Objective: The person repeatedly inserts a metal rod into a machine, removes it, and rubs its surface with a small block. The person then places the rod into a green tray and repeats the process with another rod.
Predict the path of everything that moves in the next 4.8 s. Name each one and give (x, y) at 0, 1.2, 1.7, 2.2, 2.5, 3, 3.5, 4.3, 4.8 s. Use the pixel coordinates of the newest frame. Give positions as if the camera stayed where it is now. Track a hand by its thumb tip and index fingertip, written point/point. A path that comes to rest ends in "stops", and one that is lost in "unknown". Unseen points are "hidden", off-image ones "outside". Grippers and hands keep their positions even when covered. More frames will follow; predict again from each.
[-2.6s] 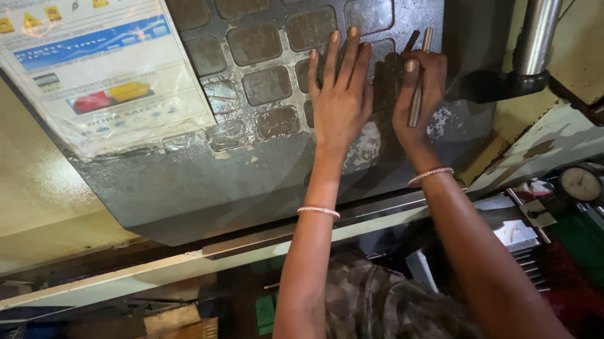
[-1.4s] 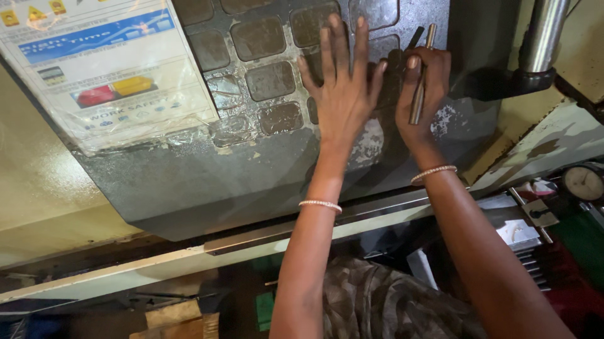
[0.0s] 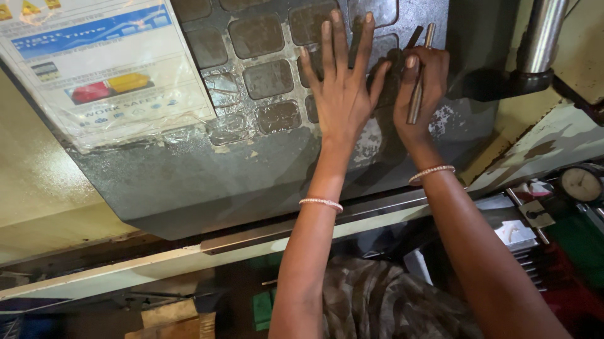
steel rod: (421, 75) (417, 77) (416, 77) (416, 77) (416, 77) (419, 76) (550, 67) (535, 51) (533, 55)
left hand: (387, 62)/(368, 20) (383, 63)/(363, 21) (382, 62)/(363, 21) (383, 60)/(361, 17) (384, 58)/(353, 15) (383, 57)/(355, 13) (385, 54)/(357, 10) stops
right hand: (413, 58)/(409, 54) (410, 60)/(406, 56) (408, 61)/(404, 56) (408, 61)/(404, 56) (406, 63)/(404, 57) (412, 59)/(410, 51) (538, 41)/(595, 7) (509, 36)/(543, 10) (512, 34)/(547, 4)

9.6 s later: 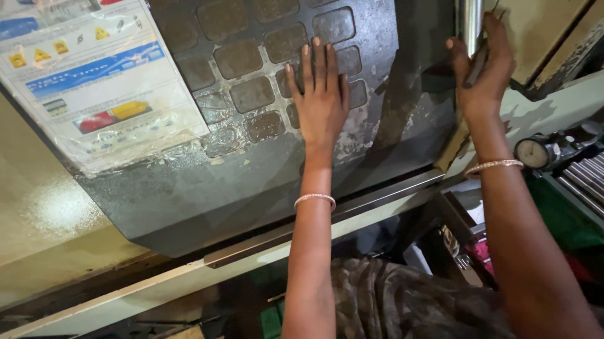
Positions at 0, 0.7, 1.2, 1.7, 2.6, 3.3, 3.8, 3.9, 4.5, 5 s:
gray sliding machine door with handle: (252, 94) (247, 97) (196, 117) (148, 129) (110, 155) (112, 172) (111, 174) stops
steel rod: (479, 62) (476, 66) (434, 102) (495, 102) (427, 97) (340, 84) (337, 85) (334, 84) (332, 83) (328, 86)
machined steel rod: hidden hidden hidden hidden (364, 55) (361, 84) (352, 89) (355, 95) (374, 61) (369, 62)
left hand: (343, 76)/(327, 45) (359, 61)/(343, 34) (405, 4)/(388, 5) (350, 18)/(328, 21) outside/(258, 2) (313, 10)/(283, 17) (317, 5)/(282, 9) (320, 2)/(285, 4) (311, 1)/(277, 2) outside
right hand: (454, 37)/(478, 19) (479, 35)/(478, 29) (431, 86)/(438, 83) (497, 83)/(487, 88) (414, 67)/(407, 80) (362, 51)/(346, 64) (333, 59)/(325, 75) (328, 62)/(322, 80) (338, 72)/(342, 67) (336, 76)/(337, 76)

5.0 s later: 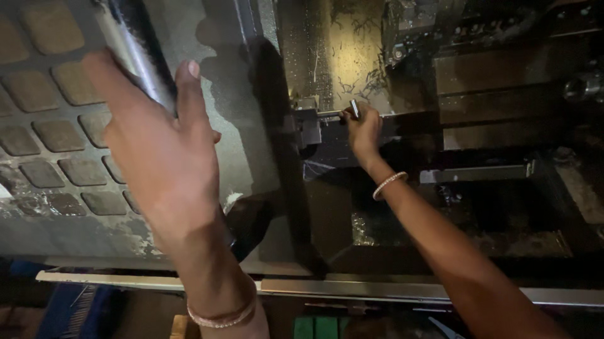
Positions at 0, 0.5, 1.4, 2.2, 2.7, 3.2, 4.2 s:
gray sliding machine door with handle: (41, 174) (38, 173) (151, 170) (115, 149) (189, 152) (310, 119) (347, 104)
machined steel rod: (356, 110) (355, 110) hidden hidden outside outside hidden
left hand: (187, 62)/(127, 52) (189, 51)/(138, 45) (209, 85)/(197, 76) (225, 114)/(232, 106) (406, 99)/(388, 88) outside outside
right hand: (342, 105)/(344, 105) (338, 98)/(347, 96) outside unknown

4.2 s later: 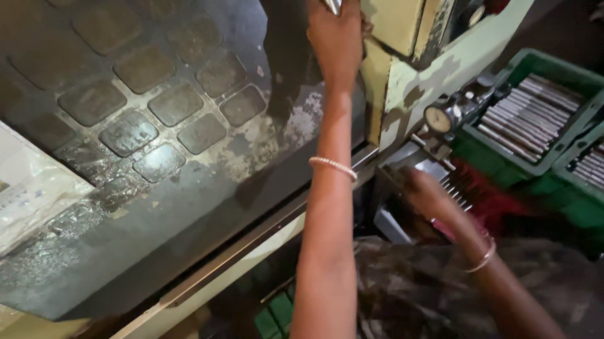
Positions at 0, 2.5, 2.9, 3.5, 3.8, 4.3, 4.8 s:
machined steel rod: hidden (435, 151) (434, 151) (435, 150) (436, 149) (433, 151) (471, 154)
right hand: (406, 191)/(396, 177) (425, 161)/(426, 149) (424, 162)/(429, 153) (425, 162)/(426, 148) (423, 160)/(427, 149) (422, 161)/(428, 143) (449, 149)/(457, 148)

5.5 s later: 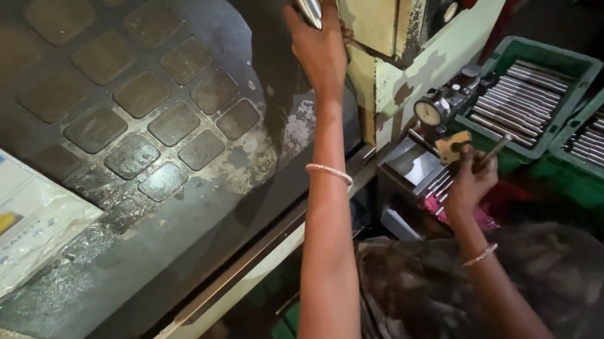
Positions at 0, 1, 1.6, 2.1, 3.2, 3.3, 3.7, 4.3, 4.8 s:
machined steel rod: (490, 155) (411, 143) (364, 141) (346, 151) (342, 163) (342, 163) (349, 162) (360, 162) (351, 180)
small brass block gauge with steel base: (453, 147) (372, 152) (344, 159) (341, 159) (340, 168) (341, 168) (345, 163) (349, 159) (311, 139)
left hand: outside/(313, 2) (316, 177)/(329, 174) (327, 155)/(344, 161) (325, 152)/(344, 157) (329, 151)/(344, 164) (330, 152)/(343, 164) (334, 147)/(344, 158) (336, 146)/(351, 153) (295, 142)/(311, 144)
right hand: (466, 139)/(470, 147) (388, 150)/(385, 151) (383, 150)/(372, 138) (368, 160)/(357, 141) (361, 173)/(362, 183) (361, 174)/(363, 185) (362, 180)/(355, 171) (360, 181)/(350, 171) (349, 183)/(349, 169)

